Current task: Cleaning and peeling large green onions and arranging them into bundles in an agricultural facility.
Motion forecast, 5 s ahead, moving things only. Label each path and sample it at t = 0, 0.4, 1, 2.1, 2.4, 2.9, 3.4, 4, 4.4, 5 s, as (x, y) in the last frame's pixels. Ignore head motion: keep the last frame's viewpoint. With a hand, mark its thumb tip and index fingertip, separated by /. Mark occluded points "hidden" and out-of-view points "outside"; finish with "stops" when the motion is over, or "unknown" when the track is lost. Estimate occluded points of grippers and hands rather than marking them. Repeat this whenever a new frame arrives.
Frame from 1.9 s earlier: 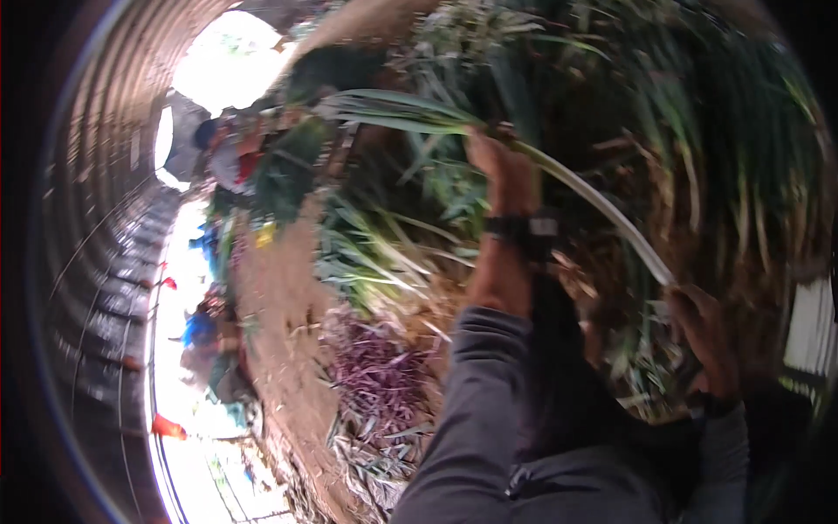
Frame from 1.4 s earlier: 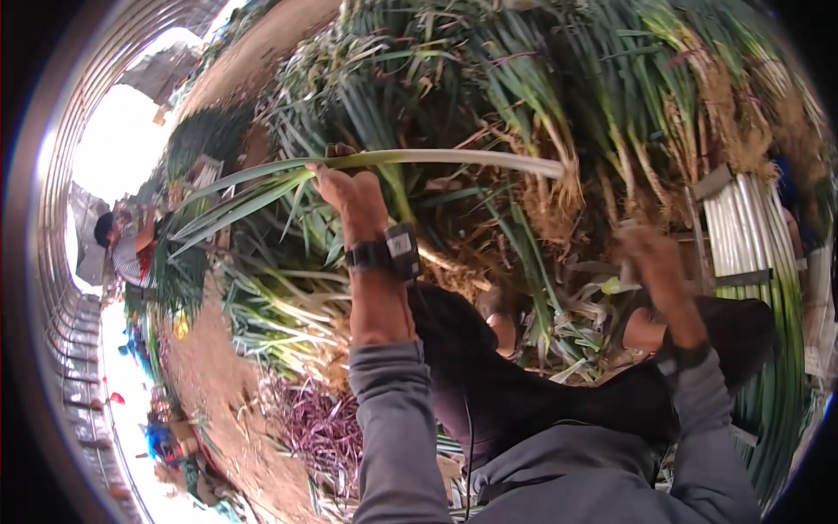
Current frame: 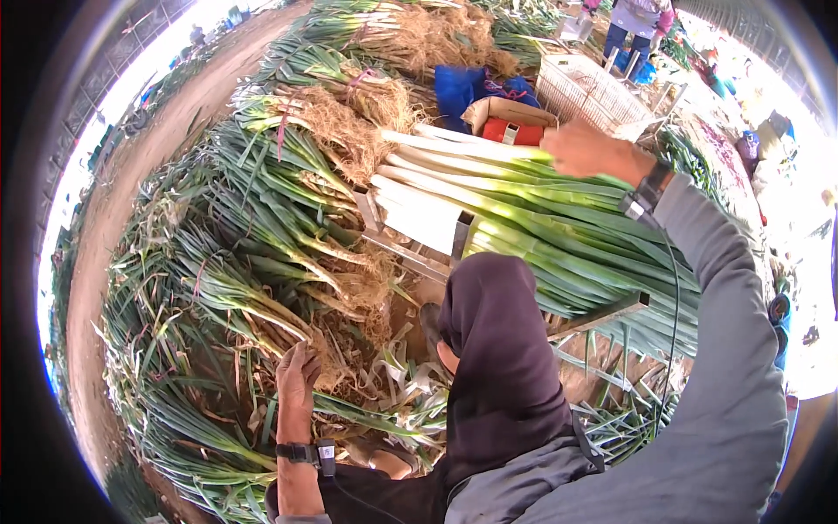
large green onion: (543, 156) (533, 180) (537, 192) (509, 196) (522, 197) hidden hidden hidden hidden hidden
large green onion: hidden hidden hidden hidden (248, 293) (248, 293) (256, 294) (245, 318) (216, 334) (197, 418)
left hand: (299, 343)/(306, 341) (373, 230)/(370, 223) (460, 187)/(456, 178) (450, 194)/(447, 190) (351, 262)/(349, 252) (207, 395)/(210, 384) (183, 443)/(183, 428) (192, 420)/(193, 407) (196, 396)/(200, 386) (171, 416)/(174, 398)
right hand: (559, 156)/(558, 148) (546, 188)/(547, 179) (552, 206)/(549, 193) (530, 205)/(521, 194) (537, 181)/(528, 173) (300, 316)/(303, 303) (299, 340)/(309, 332) (292, 371)/(295, 362) (251, 387)/(266, 374) (315, 469)/(307, 455)

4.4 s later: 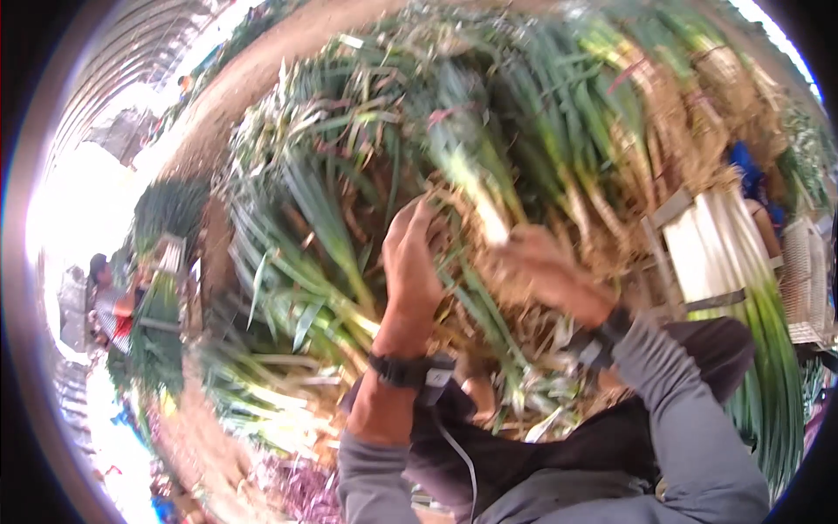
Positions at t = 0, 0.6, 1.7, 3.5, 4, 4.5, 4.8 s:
large green onion: (469, 177) (380, 226) (336, 225) (347, 239) (347, 236) (368, 218) (375, 212)
left hand: (418, 210)/(426, 204) (357, 200)/(378, 188) (307, 214)/(311, 208) (315, 235)/(327, 218) (295, 236)/(319, 216) (333, 220)/(350, 201) (346, 222)/(362, 202)
right hand: (492, 254)/(497, 253) (502, 380)/(516, 363) (505, 338)/(506, 325) (542, 312)/(538, 292) (526, 313)/(528, 295) (425, 291)/(429, 274) (432, 288)/(436, 280)

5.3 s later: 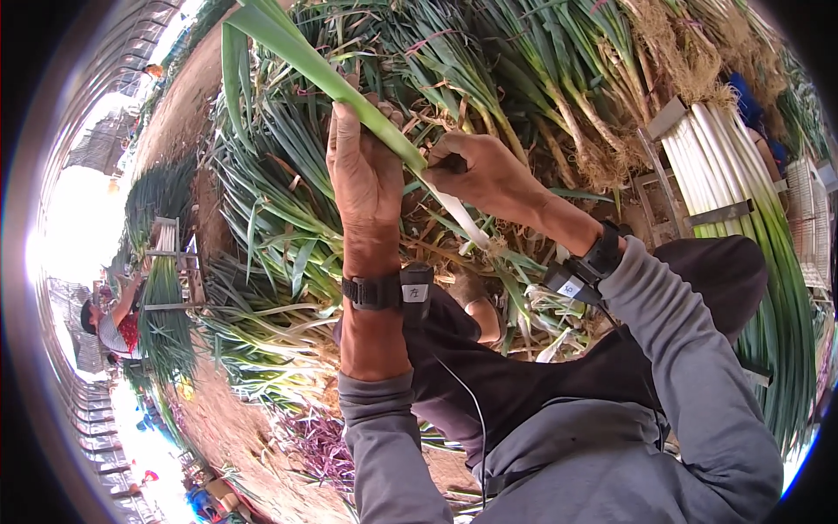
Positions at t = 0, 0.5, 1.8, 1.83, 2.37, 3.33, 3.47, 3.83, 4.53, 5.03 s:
large green onion: (373, 121) (383, 107) (330, 146) (329, 150) (329, 154) (257, 207) (312, 190) (317, 186) (313, 139) (580, 100)
left hand: (337, 108)/(355, 83) (355, 97)/(371, 72) (293, 119)/(292, 119) (289, 122)/(289, 122) (263, 121)/(271, 118) (283, 166)/(296, 162) (266, 181)/(279, 175) (263, 187)/(278, 180) (274, 148)/(283, 134) (492, 118)/(496, 96)
right hand: (427, 177)/(433, 170) (443, 165)/(445, 152) (506, 252)/(505, 238) (511, 254)/(509, 241) (537, 296)/(537, 284) (520, 243)/(519, 244) (518, 268)/(521, 269) (587, 296)/(584, 292) (524, 241)/(502, 209) (580, 87)/(551, 95)

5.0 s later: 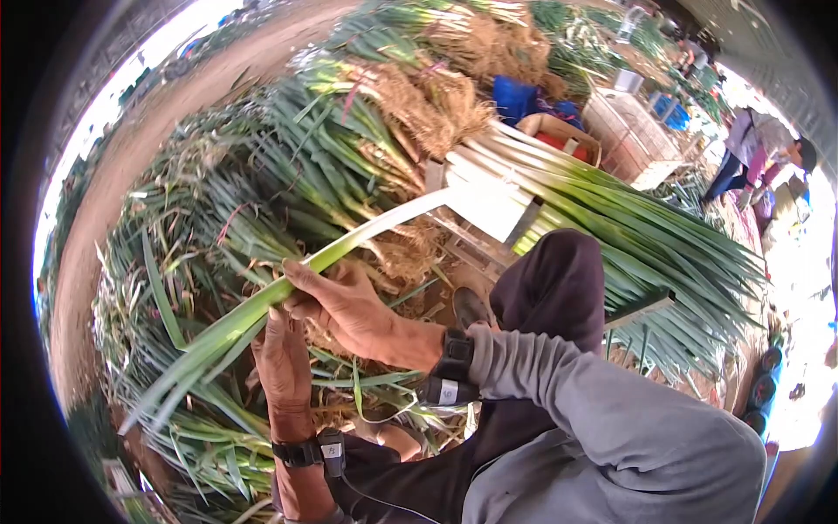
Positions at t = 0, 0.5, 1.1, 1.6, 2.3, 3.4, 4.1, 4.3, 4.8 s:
large green onion: (308, 269) (662, 43) (596, 172) (594, 173) (602, 181) hidden hidden hidden hidden
large green onion: hidden hidden hidden hidden hidden (270, 270) (270, 287) (252, 306) (187, 365)
left hand: (270, 311)/(269, 286) (310, 322)/(314, 316) (342, 322)/(345, 320) (372, 297)/(373, 296) (354, 295)/(357, 292) (216, 340)/(222, 327) (226, 339)/(231, 327) (224, 331)/(228, 320) (248, 310)/(255, 308)
right hand: (299, 262)/(289, 278) (650, 49)/(654, 44) (598, 186)/(599, 178) (589, 188)/(592, 183) (608, 195)/(619, 191) (352, 295)/(359, 288) (359, 348)/(368, 344) (357, 347)/(366, 339) (324, 304)/(345, 308)

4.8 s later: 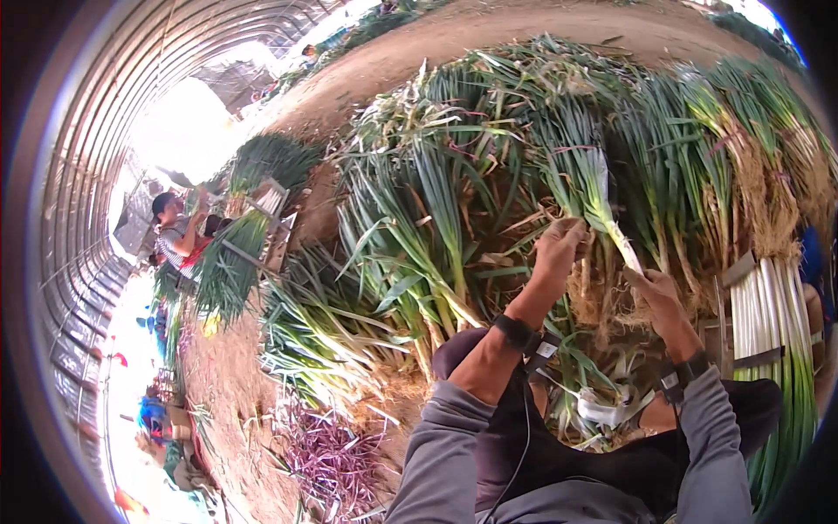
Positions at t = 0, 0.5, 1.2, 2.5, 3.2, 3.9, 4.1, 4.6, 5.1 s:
large green onion: (604, 214) (563, 244) (527, 233) (544, 223) (599, 243) (621, 248) (611, 252) (617, 254) (534, 225)
left hand: (581, 220)/(584, 224) (577, 217)/(587, 230) (547, 195)/(553, 197) (541, 201)/(538, 190) (589, 233)/(587, 214) (586, 218)/(589, 205) (584, 223)/(593, 217) (598, 220)/(601, 209) (528, 197)/(518, 186)
right hand: (632, 272)/(637, 289) (625, 351)/(631, 339) (598, 359)/(601, 327) (612, 367)/(618, 347) (667, 270)/(664, 268) (599, 268)/(609, 243) (596, 267)/(600, 251) (599, 272)/(603, 264) (594, 338)/(598, 325)

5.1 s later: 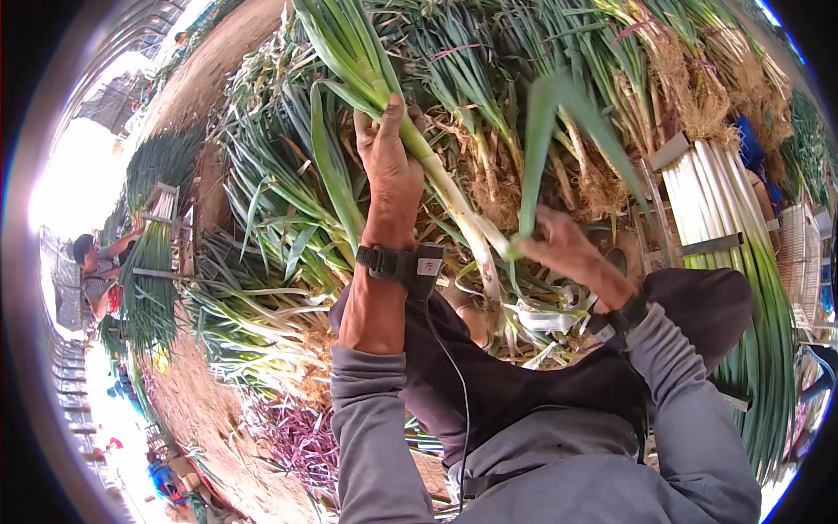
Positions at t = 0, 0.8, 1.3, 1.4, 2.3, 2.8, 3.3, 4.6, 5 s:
large green onion: (406, 131) (464, 125) (475, 132) (477, 131) (483, 141) (479, 136) (483, 134) (436, 107) (441, 105)
left hand: (394, 101)/(383, 93) (436, 91)/(447, 79) (442, 91)/(456, 77) (442, 89)/(459, 75) (450, 94)/(464, 80) (449, 96)/(459, 81) (460, 96)/(464, 83) (407, 96)/(423, 92) (415, 96)/(421, 90)
right hand: (518, 246)/(519, 230) (485, 178)/(489, 149) (495, 173)/(501, 159) (499, 167)/(504, 151) (496, 177)/(501, 171) (497, 169)/(500, 159) (504, 175)/(511, 155) (505, 215)/(504, 213) (501, 225)/(506, 225)

